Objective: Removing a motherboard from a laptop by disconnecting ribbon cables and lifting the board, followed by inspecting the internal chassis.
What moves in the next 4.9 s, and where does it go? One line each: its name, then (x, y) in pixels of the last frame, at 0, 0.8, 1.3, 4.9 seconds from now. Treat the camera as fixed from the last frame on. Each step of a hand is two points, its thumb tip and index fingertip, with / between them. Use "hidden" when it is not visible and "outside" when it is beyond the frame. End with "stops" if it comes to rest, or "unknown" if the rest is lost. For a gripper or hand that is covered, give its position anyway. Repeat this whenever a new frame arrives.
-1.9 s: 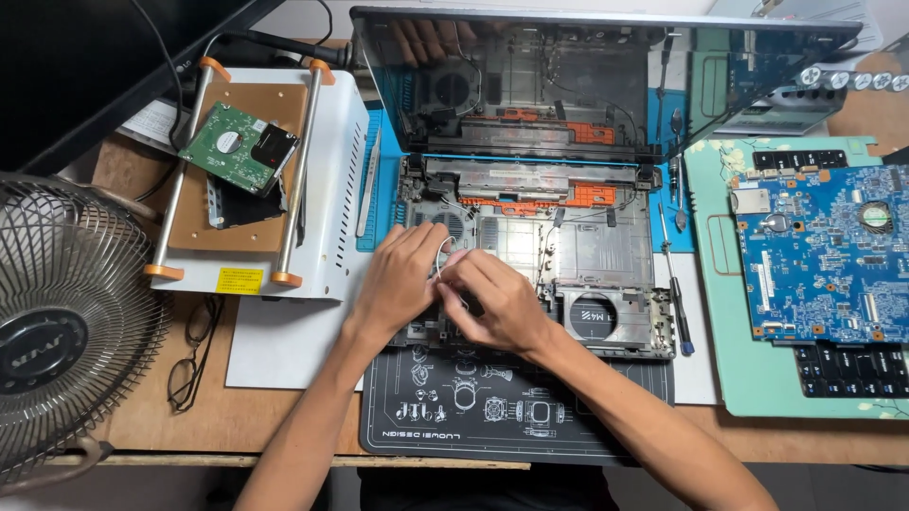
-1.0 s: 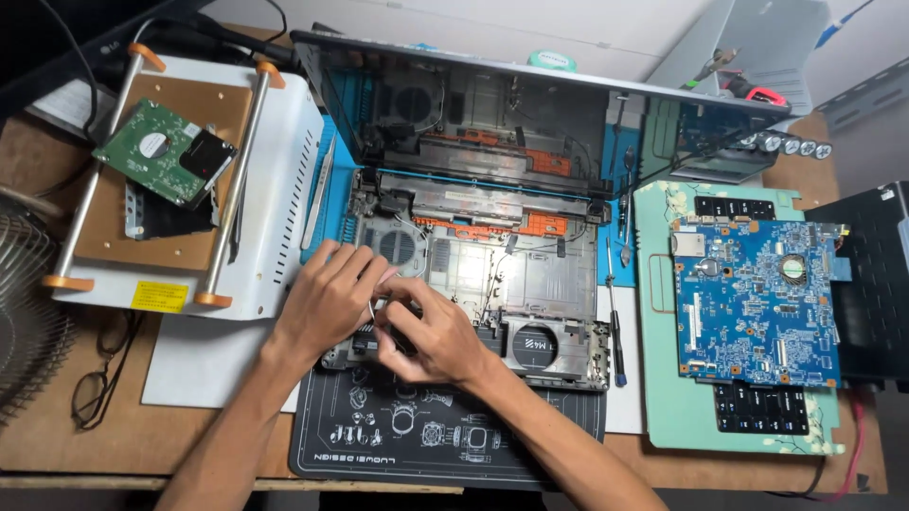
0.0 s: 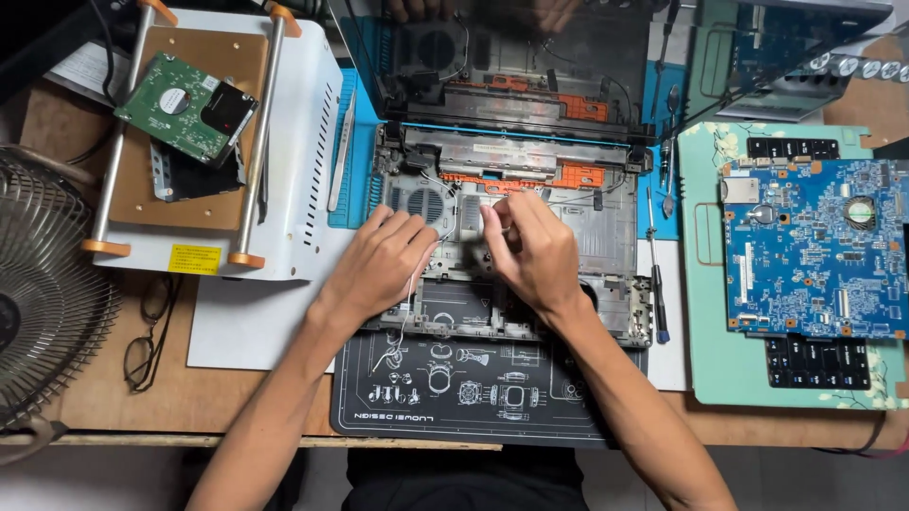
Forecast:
thin white antenna wire: (411, 291) (419, 283) (420, 282) (454, 268)
right hand: (489, 212)/(496, 225) (463, 245)/(463, 242) (462, 245)/(462, 244) (460, 247)/(453, 245)

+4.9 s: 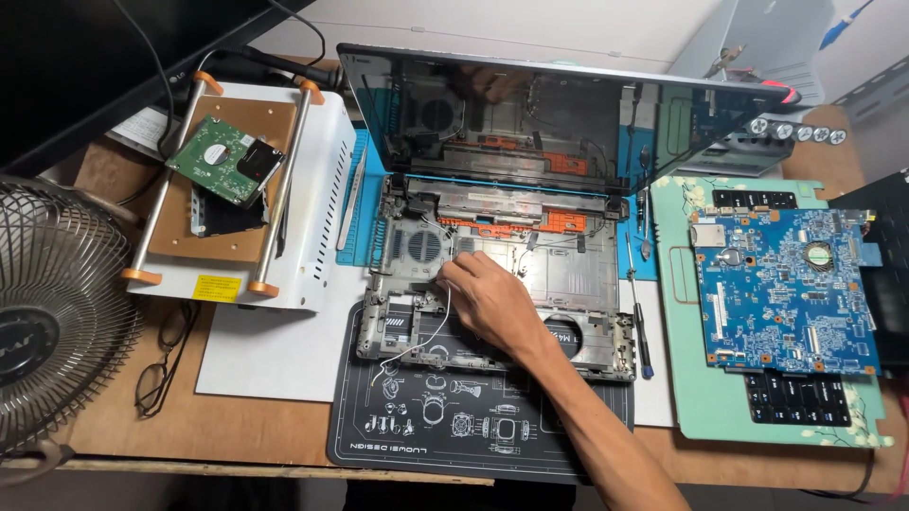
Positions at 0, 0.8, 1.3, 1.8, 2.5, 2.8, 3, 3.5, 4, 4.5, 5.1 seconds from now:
thin white antenna wire: (447, 305) (447, 302) (459, 305) (458, 302) (465, 304) (469, 304) (469, 304) (463, 304) (459, 300) (461, 294) (488, 291)
right hand: (453, 285)/(448, 283) (451, 283)/(448, 282) (449, 286)/(451, 282) (449, 281)/(451, 280) (456, 274)/(456, 272) (455, 279)/(457, 276) (455, 285)/(457, 279) (451, 288)/(451, 285) (448, 284)/(444, 277) (450, 277)/(445, 273) (462, 261)/(459, 257)

